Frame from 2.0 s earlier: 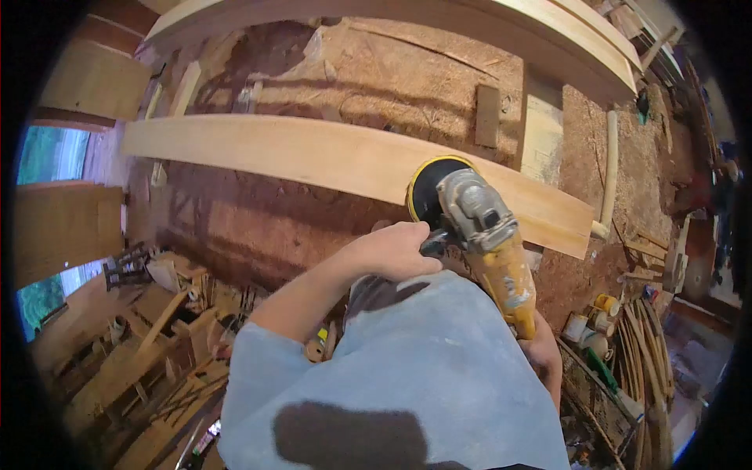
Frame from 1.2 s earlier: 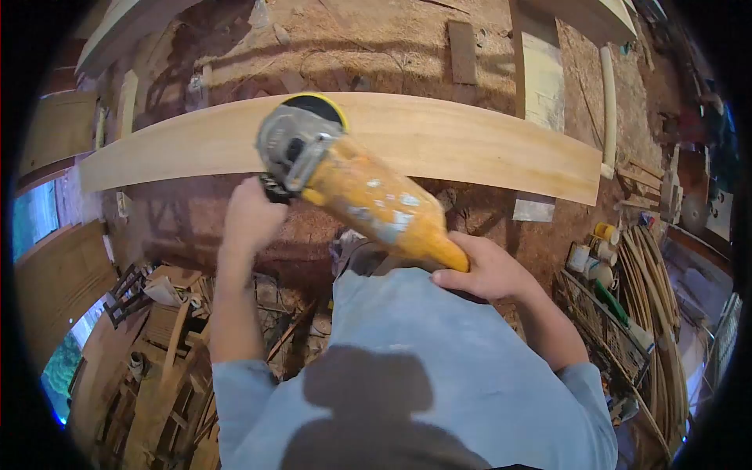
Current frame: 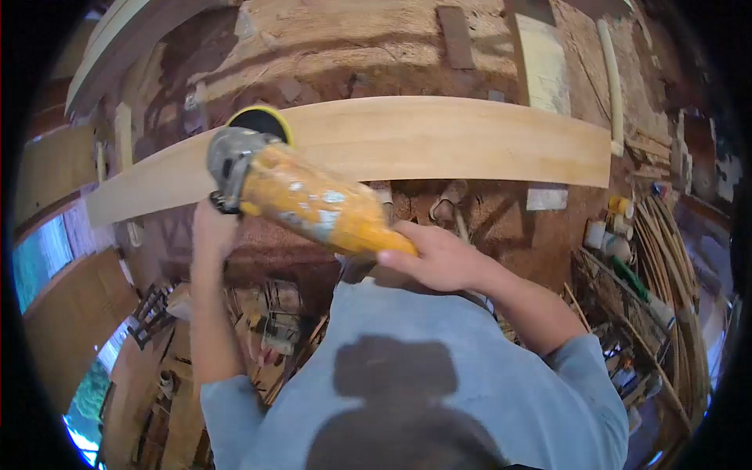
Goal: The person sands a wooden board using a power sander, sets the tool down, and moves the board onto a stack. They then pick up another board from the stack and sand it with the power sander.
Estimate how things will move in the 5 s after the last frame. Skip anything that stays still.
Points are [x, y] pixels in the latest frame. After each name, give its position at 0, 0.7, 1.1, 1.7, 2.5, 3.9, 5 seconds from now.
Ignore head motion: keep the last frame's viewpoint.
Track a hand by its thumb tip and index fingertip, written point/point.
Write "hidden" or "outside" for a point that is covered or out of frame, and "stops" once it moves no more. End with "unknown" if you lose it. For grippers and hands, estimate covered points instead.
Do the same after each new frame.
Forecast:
large yellow disc sander: [294, 190] [488, 193] [567, 198] [434, 194] [537, 179] [466, 200] [591, 240]
left hand: [237, 194]/[229, 196] [431, 196]/[419, 187] [535, 192]/[521, 186] [326, 226]/[320, 220] [475, 133]/[454, 130] [369, 204]/[359, 208] [583, 201]/[561, 189]
right hand: [383, 255]/[395, 241] [537, 287]/[532, 268] [577, 291]/[567, 282] [516, 272]/[505, 263] [534, 281]/[523, 283] [516, 296]/[512, 283] [567, 319]/[557, 313]

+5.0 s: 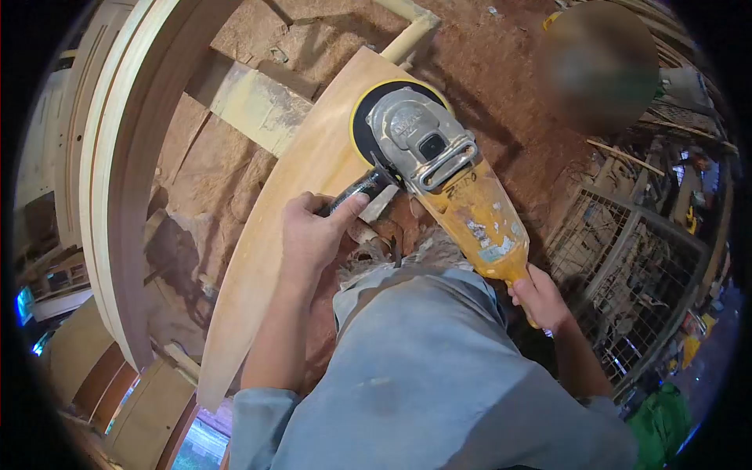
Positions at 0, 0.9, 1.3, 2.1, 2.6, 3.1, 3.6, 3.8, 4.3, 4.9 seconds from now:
large yellow disc sander: [452, 186] [427, 203] [476, 159] [439, 117] [479, 172] [330, 256] [282, 312] [285, 308] [292, 295] [285, 292]
left hand: [362, 199]/[337, 213] [348, 229]/[331, 241] [390, 161]/[356, 179] [343, 127]/[313, 154] [392, 174]/[355, 186] [293, 299]/[275, 307] [278, 342]/[267, 335] [281, 341]/[271, 329] [280, 327]/[272, 315] [268, 317]/[260, 316]
right hand: [516, 279]/[506, 274] [511, 284]/[511, 273] [537, 260]/[526, 254] [520, 207]/[512, 218] [541, 258]/[527, 261] [424, 306]/[428, 285] [346, 335]/[362, 299] [355, 327]/[369, 291] [369, 318]/[386, 282] [363, 327]/[381, 290]

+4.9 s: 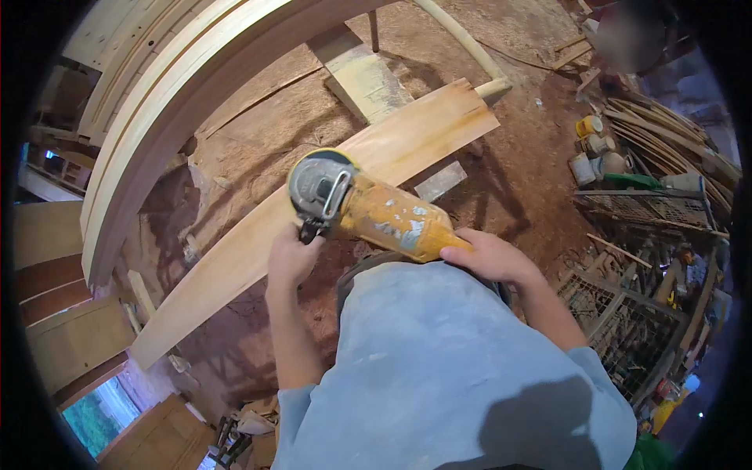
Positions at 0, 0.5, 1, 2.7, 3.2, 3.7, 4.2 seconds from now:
large yellow disc sander: [364, 207] [420, 175] [414, 175] [453, 124] [451, 123] [442, 141] [432, 159]
left hand: [319, 236]/[303, 237] [352, 216]/[330, 219] [348, 211]/[341, 200] [368, 101]/[370, 112] [402, 114]/[400, 119] [347, 316]/[345, 319] [361, 339]/[361, 338]
right hand: [444, 251]/[452, 239] [486, 233]/[488, 232] [497, 249]/[495, 240] [511, 205]/[505, 192] [510, 202]/[506, 188] [506, 226]/[515, 207] [426, 296]/[428, 280]

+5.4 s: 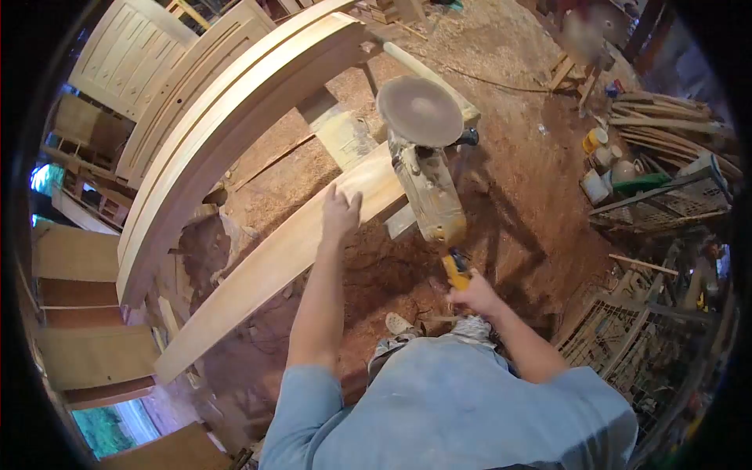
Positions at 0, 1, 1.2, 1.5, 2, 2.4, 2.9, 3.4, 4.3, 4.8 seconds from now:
large yellow disc sander: [428, 176] [506, 237] [462, 225] [420, 202] [441, 202] hidden hidden hidden hidden hidden
small orange angle grinder: hidden hidden hidden hidden hidden hidden hidden hidden [347, 270] [337, 302]
left hand: [355, 193]/[345, 193] [375, 155]/[366, 168] [375, 156]/[367, 167] [369, 157]/[360, 160] [378, 156]/[371, 163] [407, 164]/[400, 160] [352, 343]/[355, 346] [356, 366]/[359, 366] [378, 376]/[382, 375] [325, 357]/[329, 358]
right hand: [449, 296]/[453, 287] [514, 277]/[516, 279] [481, 263]/[481, 262] [428, 223]/[428, 223] [462, 220]/[457, 222] [463, 261]/[465, 261] [381, 304]/[384, 301] [343, 258]/[346, 260] [350, 269]/[354, 269] [326, 296]/[329, 297]

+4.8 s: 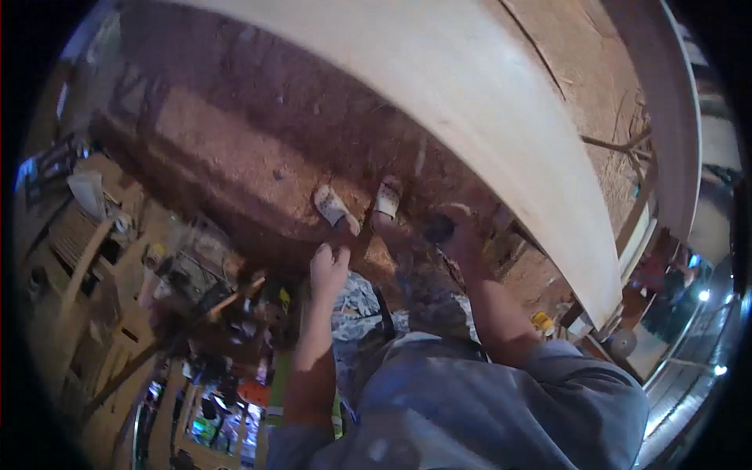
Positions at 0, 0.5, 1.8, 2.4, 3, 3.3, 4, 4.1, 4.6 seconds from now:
small orange angle grinder: [444, 226] [482, 300] hidden [565, 420] outside outside outside outside outside
black power cord: hidden [412, 277] [469, 334] [513, 348] [467, 356] [448, 359] [314, 318] [344, 304] [354, 257]
left hand: [345, 244]/[339, 242] [420, 284]/[419, 274] [313, 306]/[301, 293] [453, 343]/[450, 319] [422, 329]/[411, 306] [347, 218]/[345, 211] [145, 125]/[132, 132] [162, 128]/[153, 134] [290, 87]/[297, 64]
right hand: [446, 205]/[440, 201] [482, 286]/[474, 278] outside [557, 435]/[571, 408] outside outside outside outside outside

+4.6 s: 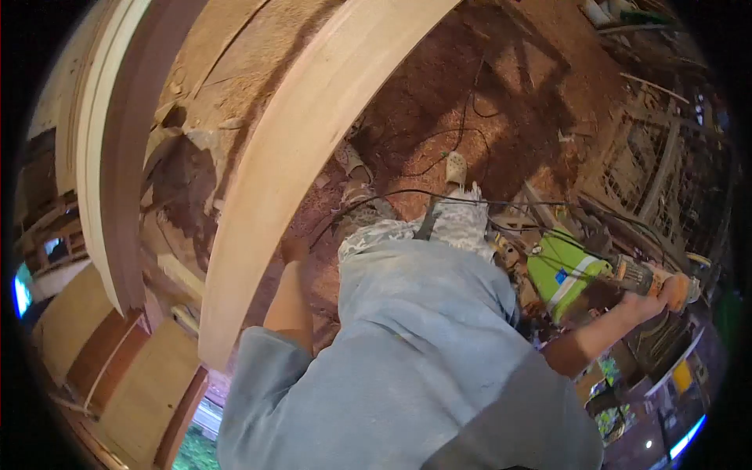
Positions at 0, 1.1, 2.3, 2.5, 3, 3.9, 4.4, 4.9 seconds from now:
small orange angle grinder: [656, 282] [459, 178] [459, 189] [455, 183] [460, 184] [455, 163] [458, 164] [468, 160]
black power cord: [435, 195] [366, 187] [384, 179] [374, 170] [394, 172] [372, 172] [382, 170] [391, 194]
left hand: [303, 235]/[291, 229] [341, 139]/[338, 141] [341, 129]/[334, 128] [343, 127]/[338, 129] [365, 146]/[361, 149] [350, 128]/[340, 131] [355, 127]/[344, 124] [371, 118]/[357, 116]
right hand: [670, 275]/[665, 260] [462, 170]/[458, 172] [470, 180]/[466, 182] [470, 176]/[465, 175] [474, 179]/[465, 174] [456, 160]/[451, 161] [461, 160]/[454, 162] [467, 158]/[461, 160]

